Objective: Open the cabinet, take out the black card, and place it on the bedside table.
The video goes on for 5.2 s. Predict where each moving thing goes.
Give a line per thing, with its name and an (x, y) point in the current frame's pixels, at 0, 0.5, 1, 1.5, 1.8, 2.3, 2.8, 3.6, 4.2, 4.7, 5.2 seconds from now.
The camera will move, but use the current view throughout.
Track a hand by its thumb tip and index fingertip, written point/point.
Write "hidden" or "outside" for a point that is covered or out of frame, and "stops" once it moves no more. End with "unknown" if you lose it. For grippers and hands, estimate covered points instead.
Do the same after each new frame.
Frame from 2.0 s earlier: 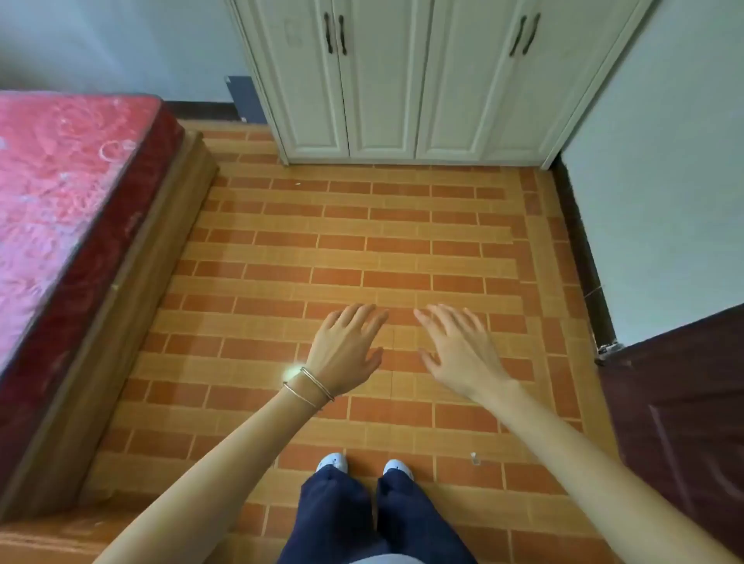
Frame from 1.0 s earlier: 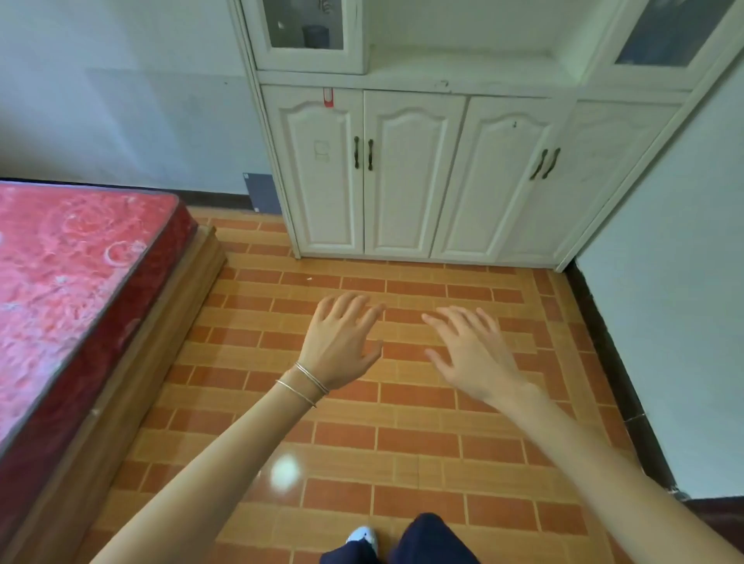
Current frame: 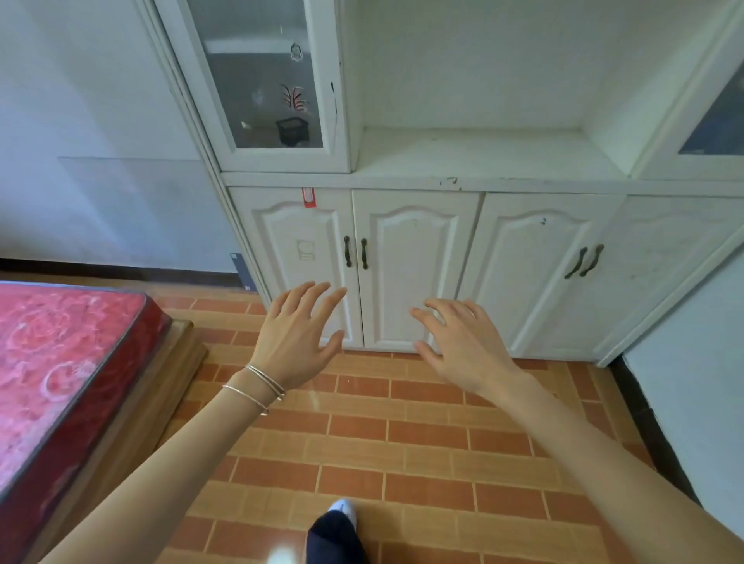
white-framed glass cabinet door: (258, 72) (258, 72) (258, 72) (258, 72) outside outside outside outside outside outside outside
left hand: (342, 330)/(338, 293) (318, 192)/(320, 173) (324, 121)/(326, 105) (339, 18)/(340, 0) (334, 21)/(339, 7) (331, 19)/(328, 15) (335, 24)/(325, 20) (235, 59)/(234, 41) (98, 67)/(94, 56) (26, 64)/(30, 60) (126, 35)/(120, 15)
right hand: (416, 340)/(416, 312) (372, 200)/(379, 190) (369, 126)/(374, 121) (372, 2)/outside (374, 11)/outside (380, 20)/outside (401, 25)/outside (314, 58)/(308, 36) (198, 70)/(190, 41) (139, 66)/(131, 35) (182, 24)/outside

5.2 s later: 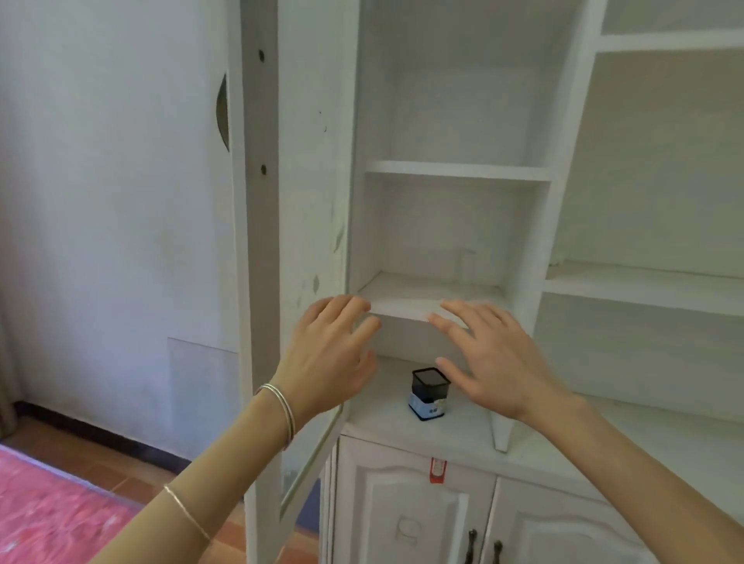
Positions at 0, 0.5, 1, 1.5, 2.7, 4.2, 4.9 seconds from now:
black card with gold lettering: hidden hidden (480, 164) (480, 164) (482, 161) (483, 292) outside
left hand: (366, 349)/(366, 329) (436, 271)/(425, 258) (439, 200)/(434, 180) (463, 181)/(456, 161) (453, 174)/(452, 155) (438, 317)/(429, 298) outside
right hand: (441, 354)/(435, 319) (489, 280)/(482, 258) (489, 199)/(483, 177) (473, 173)/(478, 142) (487, 172)/(483, 158) (510, 286)/(505, 284) outside

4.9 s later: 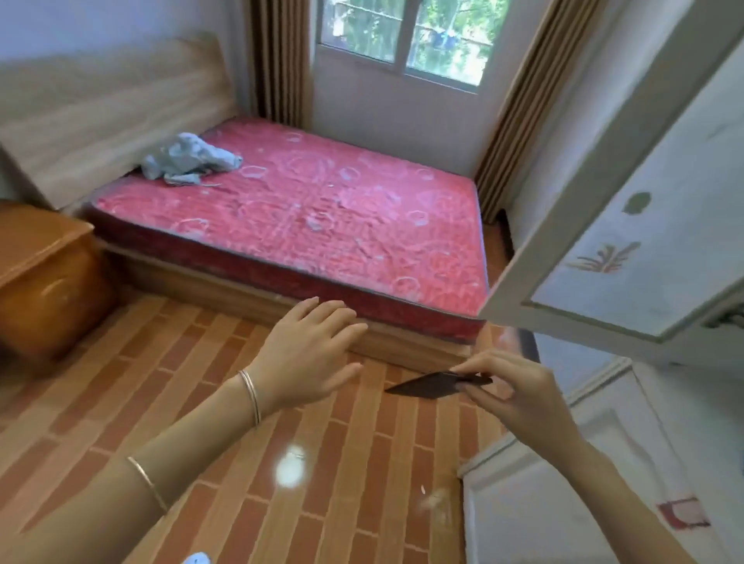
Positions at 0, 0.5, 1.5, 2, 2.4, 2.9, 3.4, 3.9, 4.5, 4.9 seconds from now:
black card with gold lettering: (436, 384) (81, 316) outside outside outside outside outside outside outside outside
left hand: (360, 365)/(355, 333) (17, 344)/(28, 327) outside outside outside outside outside outside outside outside
right hand: (459, 381)/(456, 371) (117, 311)/(111, 307) outside outside outside outside outside outside outside outside

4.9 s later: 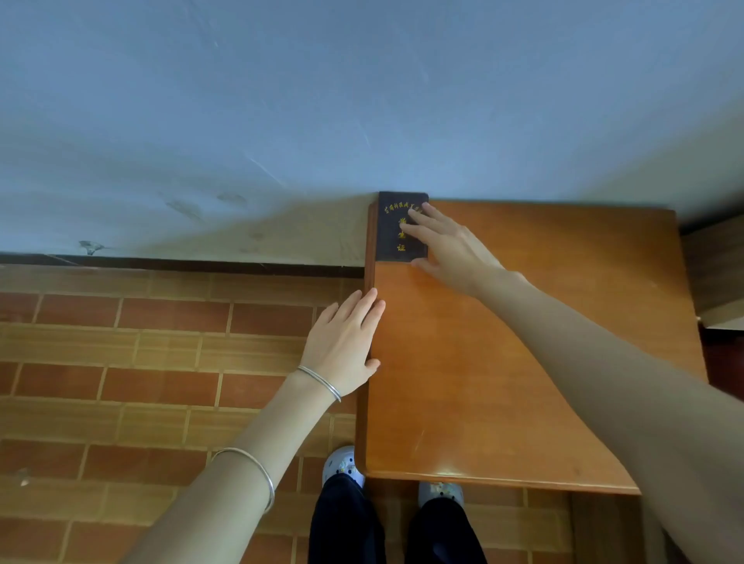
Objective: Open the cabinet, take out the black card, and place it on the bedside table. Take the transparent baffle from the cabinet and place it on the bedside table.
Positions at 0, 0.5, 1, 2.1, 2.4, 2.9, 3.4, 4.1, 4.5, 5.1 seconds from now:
left hand: (388, 351)/(388, 291) outside/(727, 152) unknown
right hand: (413, 258)/(403, 221) outside unknown

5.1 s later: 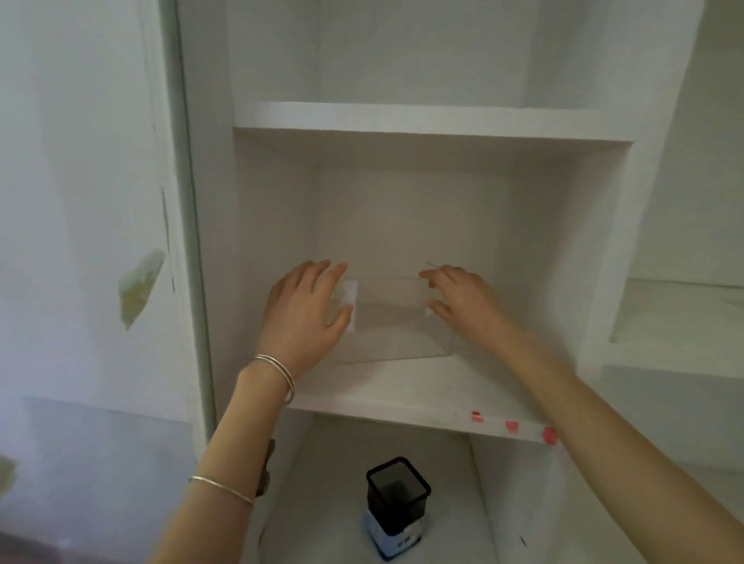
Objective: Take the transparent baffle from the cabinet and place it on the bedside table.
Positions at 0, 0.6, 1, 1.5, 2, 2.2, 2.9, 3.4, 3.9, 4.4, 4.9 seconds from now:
transparent L-shaped baffle: (393, 316) (430, 348) outside hidden hidden hidden hidden hidden hidden hidden hidden
left hand: (345, 307)/(337, 274) (374, 368)/(366, 313) outside unknown
right hand: (431, 303)/(424, 274) (445, 342)/(448, 322) (475, 543)/(476, 508) unknown

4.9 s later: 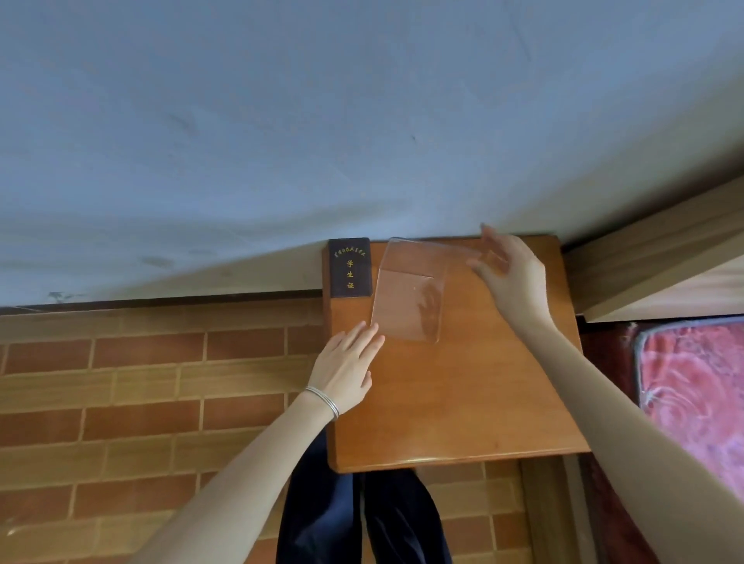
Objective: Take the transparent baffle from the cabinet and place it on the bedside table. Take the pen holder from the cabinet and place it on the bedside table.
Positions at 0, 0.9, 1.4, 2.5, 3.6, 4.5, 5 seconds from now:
transparent L-shaped baffle: (416, 283) (404, 244) (414, 231) (414, 231) hidden hidden hidden
left hand: (368, 373)/(378, 336) (368, 322)/(368, 284) (371, 316)/(370, 281) unknown
right hand: (472, 260)/(479, 231) (395, 311)/(393, 285) (398, 310)/(396, 277) unknown

